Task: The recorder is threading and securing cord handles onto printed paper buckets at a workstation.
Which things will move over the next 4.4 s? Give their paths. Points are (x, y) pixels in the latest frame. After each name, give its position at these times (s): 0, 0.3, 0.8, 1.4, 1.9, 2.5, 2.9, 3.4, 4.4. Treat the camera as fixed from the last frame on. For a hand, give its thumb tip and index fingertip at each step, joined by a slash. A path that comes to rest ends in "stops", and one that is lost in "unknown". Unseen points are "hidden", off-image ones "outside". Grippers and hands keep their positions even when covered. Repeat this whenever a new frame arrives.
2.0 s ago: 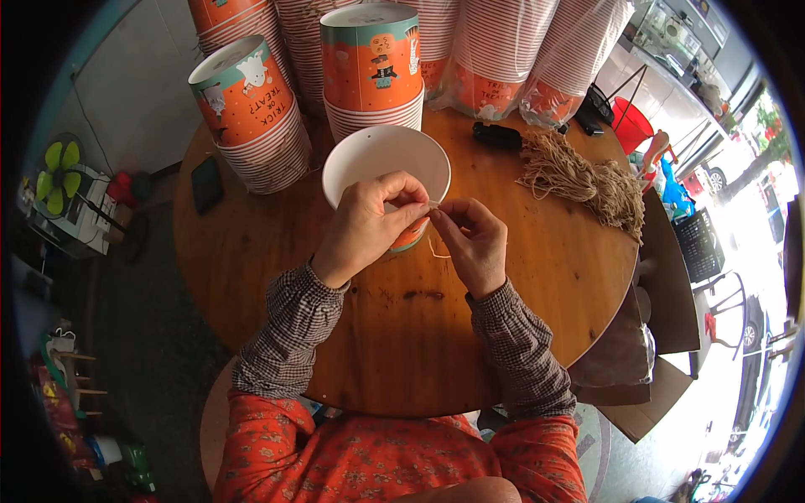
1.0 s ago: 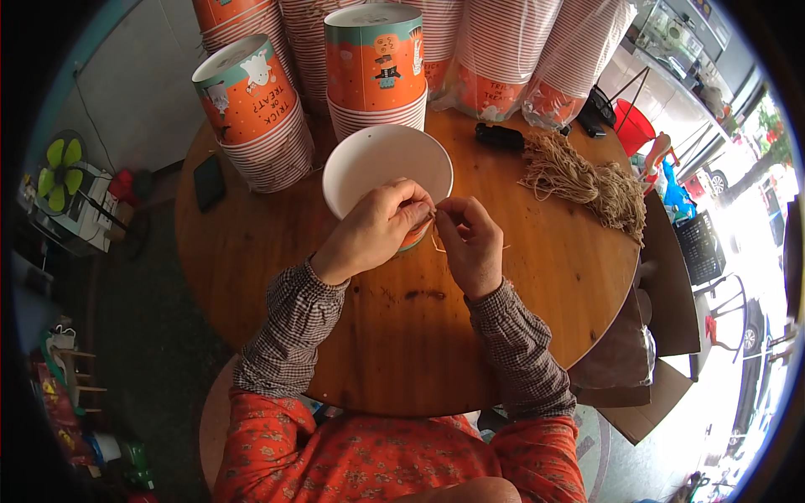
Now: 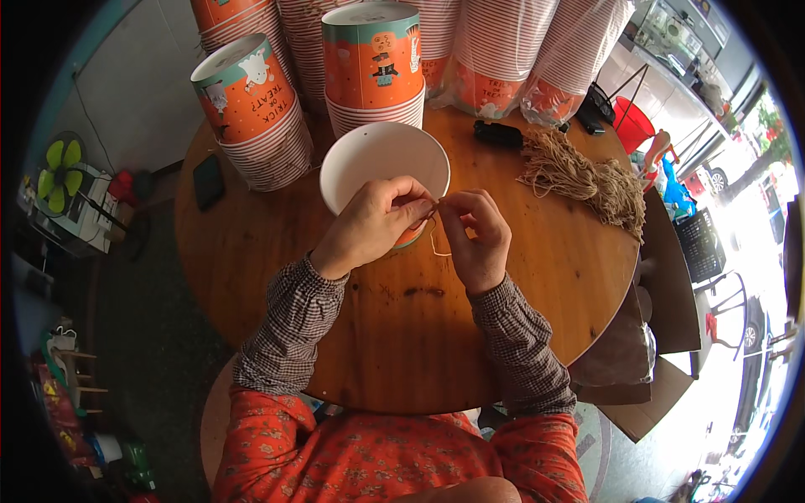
tan twine cord: (434, 230) (439, 228) (432, 218) (436, 221) (434, 222) (433, 223) (434, 223) (441, 224) (450, 225)
left hand: (430, 203)/(428, 206) (426, 203)/(425, 206) (413, 193)/(413, 194) (417, 200)/(413, 195) (416, 201)/(411, 200) (418, 204)/(415, 200) (418, 202)/(415, 200) (424, 209)/(426, 201) (438, 209)/(438, 201)
right hand: (442, 209)/(444, 200) (454, 202)/(454, 200) (448, 204)/(447, 209) (452, 202)/(449, 205) (450, 205)/(448, 205) (450, 204)/(449, 202) (450, 204)/(445, 202) (447, 206)/(443, 200) (462, 201)/(463, 193)

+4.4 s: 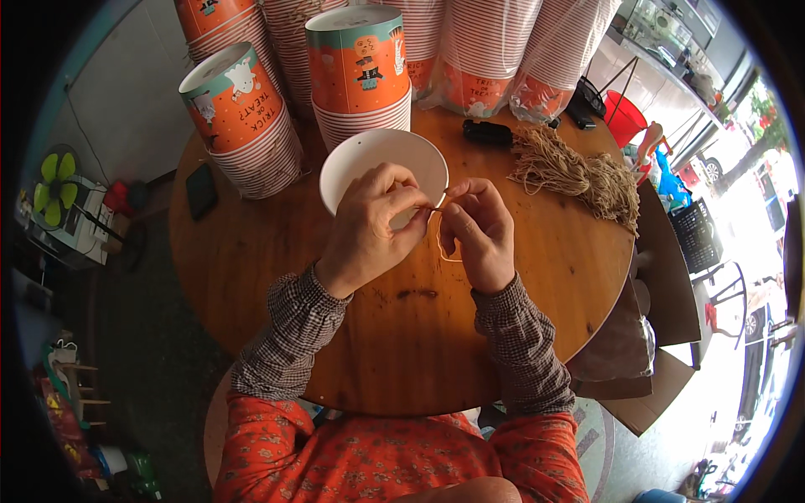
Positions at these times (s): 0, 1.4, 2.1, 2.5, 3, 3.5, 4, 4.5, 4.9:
tan twine cord: (439, 226) (465, 194) (430, 208) (361, 226) (405, 212) (430, 176) (430, 182) (384, 186) (393, 187)
left hand: (427, 211)/(427, 203) (316, 197)/(325, 177) (377, 248)/(384, 246) (389, 251)/(391, 249) (391, 233)/(394, 227) (394, 221)/(394, 209) (341, 235)/(351, 221) (487, 188)/(455, 197) (474, 189)/(466, 188)
right hand: (450, 203)/(451, 194) (500, 197)/(496, 188) (478, 198)/(474, 190) (406, 249)/(398, 244) (439, 220)/(436, 221) (508, 165)/(502, 165) (512, 171)/(507, 172) (495, 191)/(488, 189) (480, 197)/(476, 195)

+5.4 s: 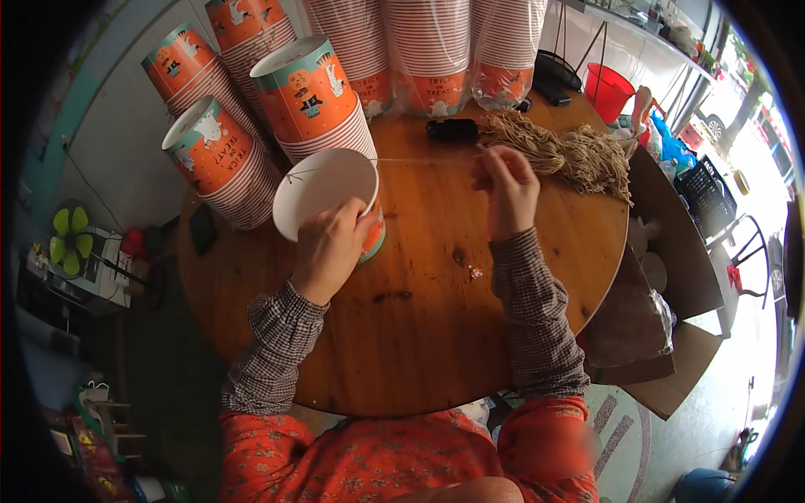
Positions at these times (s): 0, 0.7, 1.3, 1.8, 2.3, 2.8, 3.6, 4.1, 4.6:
orange printed paper bucket: (330, 204) (352, 205) (354, 201) (343, 213) (367, 192) (361, 195) (370, 194) (386, 196) (392, 196)
tan twine cord: (400, 161) (379, 164) (387, 166) (394, 189) (402, 187) (400, 177) (420, 188) stops
left hand: (370, 213)/(358, 206) (358, 230)/(360, 204) (371, 220)/(377, 209) (382, 208)/(379, 205) (389, 207)/(381, 193) (396, 222)/(394, 192) (410, 198)/(404, 192) (417, 195)/(419, 186) (416, 183)/(417, 171)
right hand: (483, 157)/(479, 155) (388, 223)/(392, 215) (393, 220)/(399, 212) (404, 212)/(407, 198) (416, 197)/(415, 190) (429, 187)/(427, 184) (450, 173)/(449, 162) (441, 178)/(444, 174) (434, 188)/(436, 184)

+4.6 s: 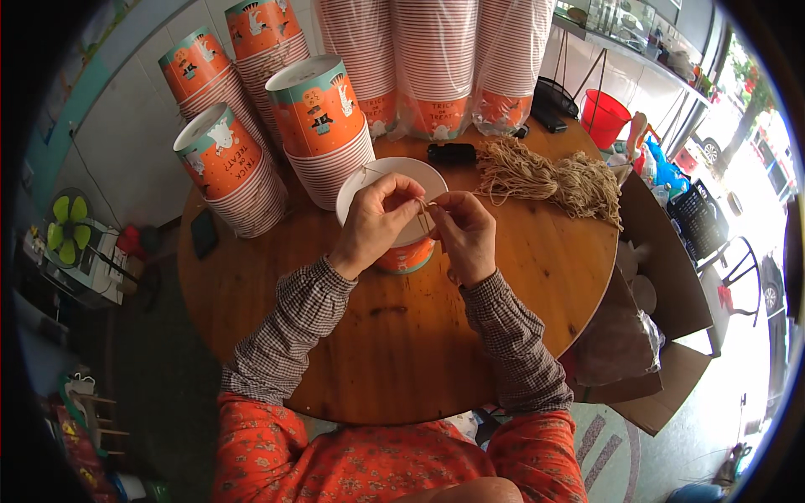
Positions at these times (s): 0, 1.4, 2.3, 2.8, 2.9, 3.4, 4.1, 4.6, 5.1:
tan twine cord: (423, 207) (407, 203) (412, 201) (407, 201) (406, 203) (411, 209) (397, 193) (414, 218) (414, 229)
left hand: (418, 203)/(419, 192) (412, 214)/(421, 192) (417, 219)/(418, 210) (415, 223)/(410, 217) (416, 225)/(411, 221) (408, 217)/(407, 214) (404, 213)/(413, 207) (412, 216)/(409, 213) (414, 226)/(413, 225)
right hand: (433, 209)/(436, 205) (427, 215)/(416, 218) (427, 214)/(417, 218) (421, 221)/(416, 219) (420, 222)/(418, 221) (424, 220)/(422, 221) (419, 231)/(418, 216) (426, 220)/(425, 212) (424, 230)/(425, 229)

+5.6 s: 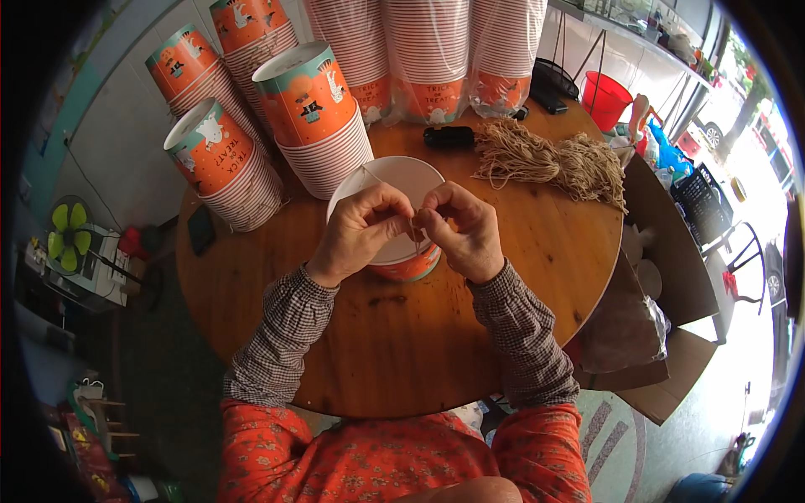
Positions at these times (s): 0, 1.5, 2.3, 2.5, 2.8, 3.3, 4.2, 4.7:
orange printed paper bucket: (390, 216) (390, 216) (390, 218) (389, 218) (391, 220) (409, 239) (430, 232) (396, 220)
tan twine cord: (411, 219) (413, 215) (417, 216) (417, 216) (416, 213) (411, 226) (433, 235) (401, 253)
left hand: (411, 222)/(409, 214) (405, 223)/(407, 221) (413, 226)/(419, 228) (411, 228)/(418, 229) (414, 229)/(421, 232) (402, 239)/(402, 237) (392, 273)/(389, 273) (362, 254)/(365, 249)
right hand: (421, 215)/(425, 215) (435, 197)/(433, 199) (442, 191)/(438, 193) (442, 189)/(436, 191) (437, 212)/(418, 192) (430, 228)/(428, 215) (508, 166)/(508, 165) (468, 226)/(467, 233)

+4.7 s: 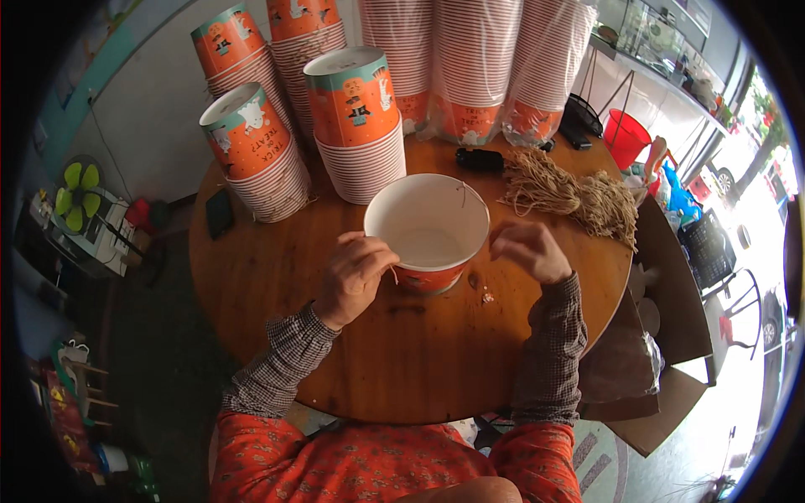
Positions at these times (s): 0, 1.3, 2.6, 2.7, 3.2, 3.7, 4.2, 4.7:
orange printed paper bucket: (426, 233) (226, 111) (237, 129) stops
tan twine cord: (429, 265) (215, 169) hidden hidden hidden hidden hidden hidden
orange printed paper bucket: (351, 97) (351, 97) (350, 97) (352, 96) (340, 36) (378, 161) (334, 234) (375, 240)
left hand: (390, 261)/(396, 257) (220, 173)/(218, 178) (328, 79)/(324, 72) (329, 76)/(325, 70) (287, 20)/(282, 13) (304, 209)/(319, 191) (313, 269)/(313, 253) (355, 296)/(333, 261)
right hand: (495, 247)/(492, 254) (446, 266)/(437, 264) (443, 266)/(436, 261) (443, 265)/(435, 260) (444, 261)/(436, 257) (514, 213)/(516, 206) (525, 198)/(530, 196) (528, 195)/(531, 195)

